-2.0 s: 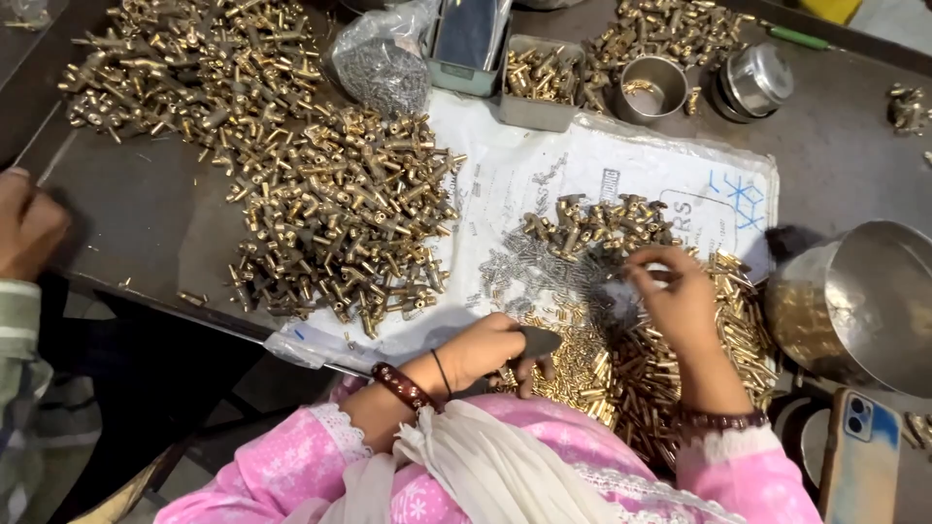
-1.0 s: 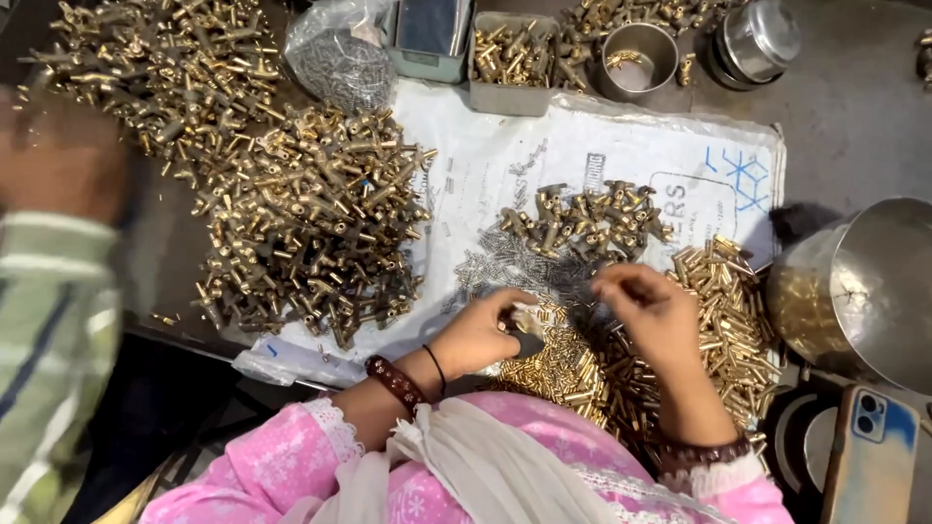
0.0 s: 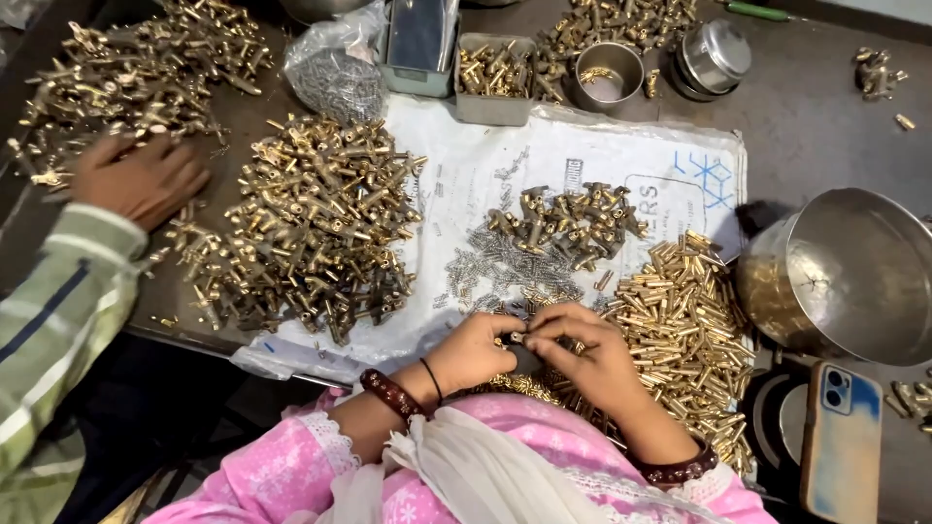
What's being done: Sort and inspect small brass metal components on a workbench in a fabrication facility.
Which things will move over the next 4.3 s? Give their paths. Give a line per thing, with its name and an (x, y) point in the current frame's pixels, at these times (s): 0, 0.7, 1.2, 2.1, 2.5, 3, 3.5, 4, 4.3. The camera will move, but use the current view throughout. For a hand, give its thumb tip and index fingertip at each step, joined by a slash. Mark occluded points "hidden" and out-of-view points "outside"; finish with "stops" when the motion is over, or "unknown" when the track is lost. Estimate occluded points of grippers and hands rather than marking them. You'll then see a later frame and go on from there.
bunch of brass valve bodies: (514, 339) (506, 329) (516, 334) (489, 320) (497, 324) (501, 333) (499, 338) (379, 253) hidden
left hand: (530, 361)/(538, 341) (518, 343)/(533, 330) (529, 350)/(543, 340) (489, 293)/(507, 311) (492, 290)/(515, 298) (501, 304)/(520, 311) (504, 307)/(519, 319) (401, 274)/(388, 253) (459, 308)/(447, 286)
right hand: (537, 347)/(533, 340) (611, 276)/(603, 267) (553, 318)/(539, 311) (514, 321)/(519, 307) (516, 321)/(514, 309) (516, 330)/(514, 317) (515, 329)/(516, 319) (582, 359)/(577, 350) (610, 391)/(606, 385)

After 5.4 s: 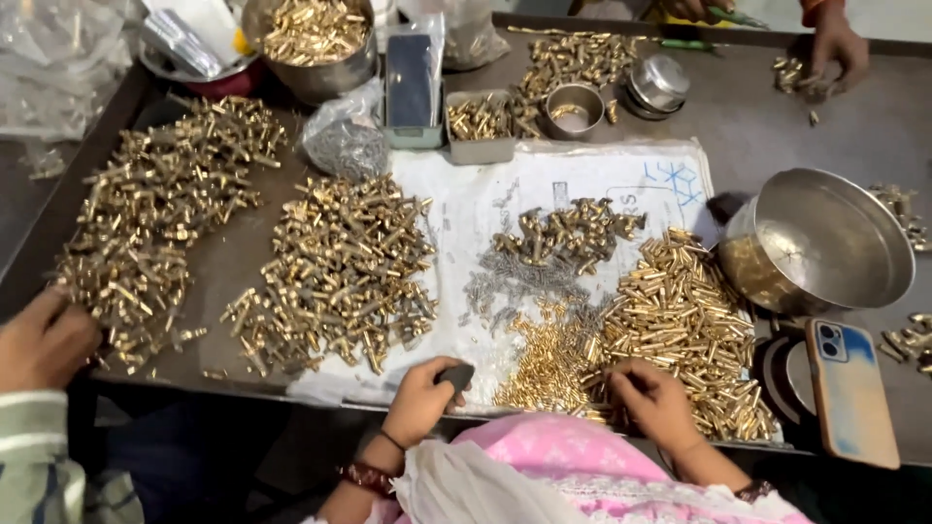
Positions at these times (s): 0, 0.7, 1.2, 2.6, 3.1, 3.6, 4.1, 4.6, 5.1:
bunch of brass valve bodies: hidden (487, 346) (492, 347) (527, 364) (518, 349) (528, 313) (540, 301) (516, 318) (497, 334)
left hand: (455, 380)/(470, 372) (492, 331)/(512, 323) (496, 344)/(522, 326) (533, 385)/(548, 358) (530, 363)/(538, 346) (526, 333)/(548, 319) (532, 320)/(548, 306) (522, 295)/(532, 320) (497, 300)/(514, 338)
right hand: (617, 378)/(614, 374) (607, 275)/(606, 266) (563, 316)/(562, 306) (640, 272)/(632, 263) (637, 279)/(641, 273) (602, 291)/(592, 275) (565, 289)/(557, 278) (582, 312)/(576, 301) (564, 324)/(567, 323)

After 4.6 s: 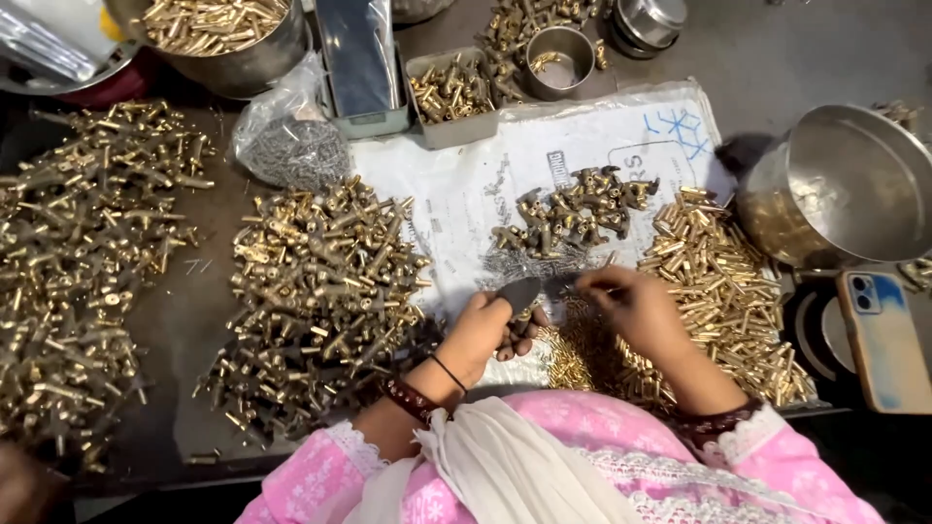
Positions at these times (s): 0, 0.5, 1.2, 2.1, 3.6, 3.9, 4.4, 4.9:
bunch of brass valve bodies: (520, 323) (505, 353) (517, 323) (517, 357) (508, 347) (502, 323) (505, 318) (514, 345)
left hand: (522, 295)/(539, 321) (497, 314)/(525, 354) (500, 295)/(529, 301) (514, 318)/(514, 352) (517, 366)/(517, 354) (508, 343)/(509, 311) (516, 334)/(528, 319) (525, 366)/(536, 346)
right hand: (590, 296)/(581, 284) (570, 308)/(572, 304) (538, 313)/(536, 297) (587, 253)/(583, 245) (514, 297)/(517, 285) (526, 314)/(512, 302) (602, 254)/(592, 241) (608, 282)/(602, 270)

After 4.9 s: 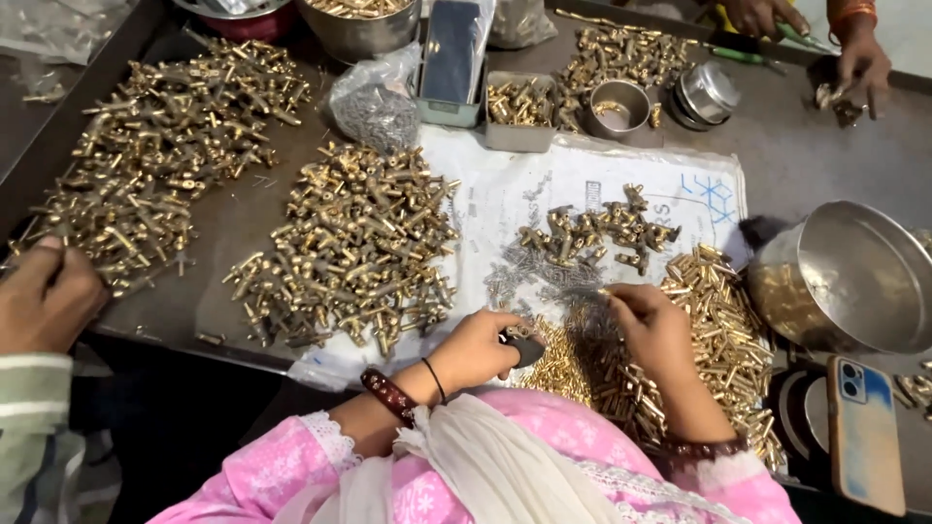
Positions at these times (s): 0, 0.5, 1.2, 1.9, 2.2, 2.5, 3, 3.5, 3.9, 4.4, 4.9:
bunch of brass valve bodies: (517, 333) (549, 382) (550, 407) (534, 324) (535, 326) (539, 335) (534, 358) (548, 355) (523, 338) (524, 320) (555, 321)
T-shaped brass valve body: (632, 262) (632, 262) (632, 262) (632, 262) (632, 262) (632, 262) (632, 262) (632, 262) (632, 261) (615, 252) hidden
left hand: (522, 353)/(535, 341) (543, 406)/(565, 400) (568, 376)/(570, 412) (540, 287)/(557, 322) (538, 302)/(556, 319) (545, 299)/(558, 338) (540, 320)/(554, 339) (561, 333)/(577, 346) (539, 316)/(545, 336) (535, 302)/(561, 301) (537, 337)/(559, 313)
right hand: (614, 308)/(611, 298) (578, 374)/(568, 360) (604, 413)/(601, 398) (574, 340)/(576, 326) (563, 330)/(568, 319) (573, 328)/(578, 320) (562, 348)/(568, 336) (590, 339)/(594, 331) (632, 273)/(645, 257) (611, 276)/(608, 258) (609, 297)/(602, 286)

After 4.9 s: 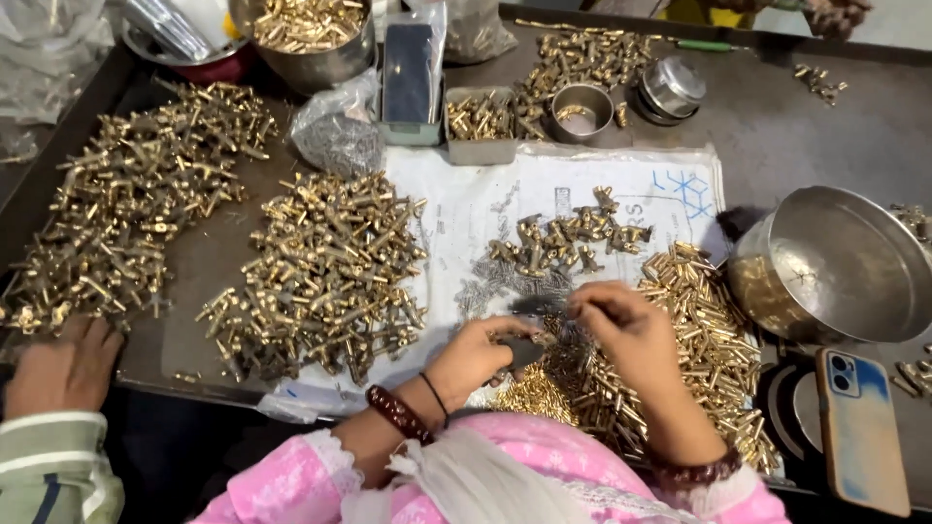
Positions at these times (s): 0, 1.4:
bunch of brass valve bodies: (533, 342) (507, 349)
left hand: (515, 360)/(537, 333) (519, 368)/(533, 363)
right hand: (585, 312)/(576, 302) (543, 333)/(536, 319)

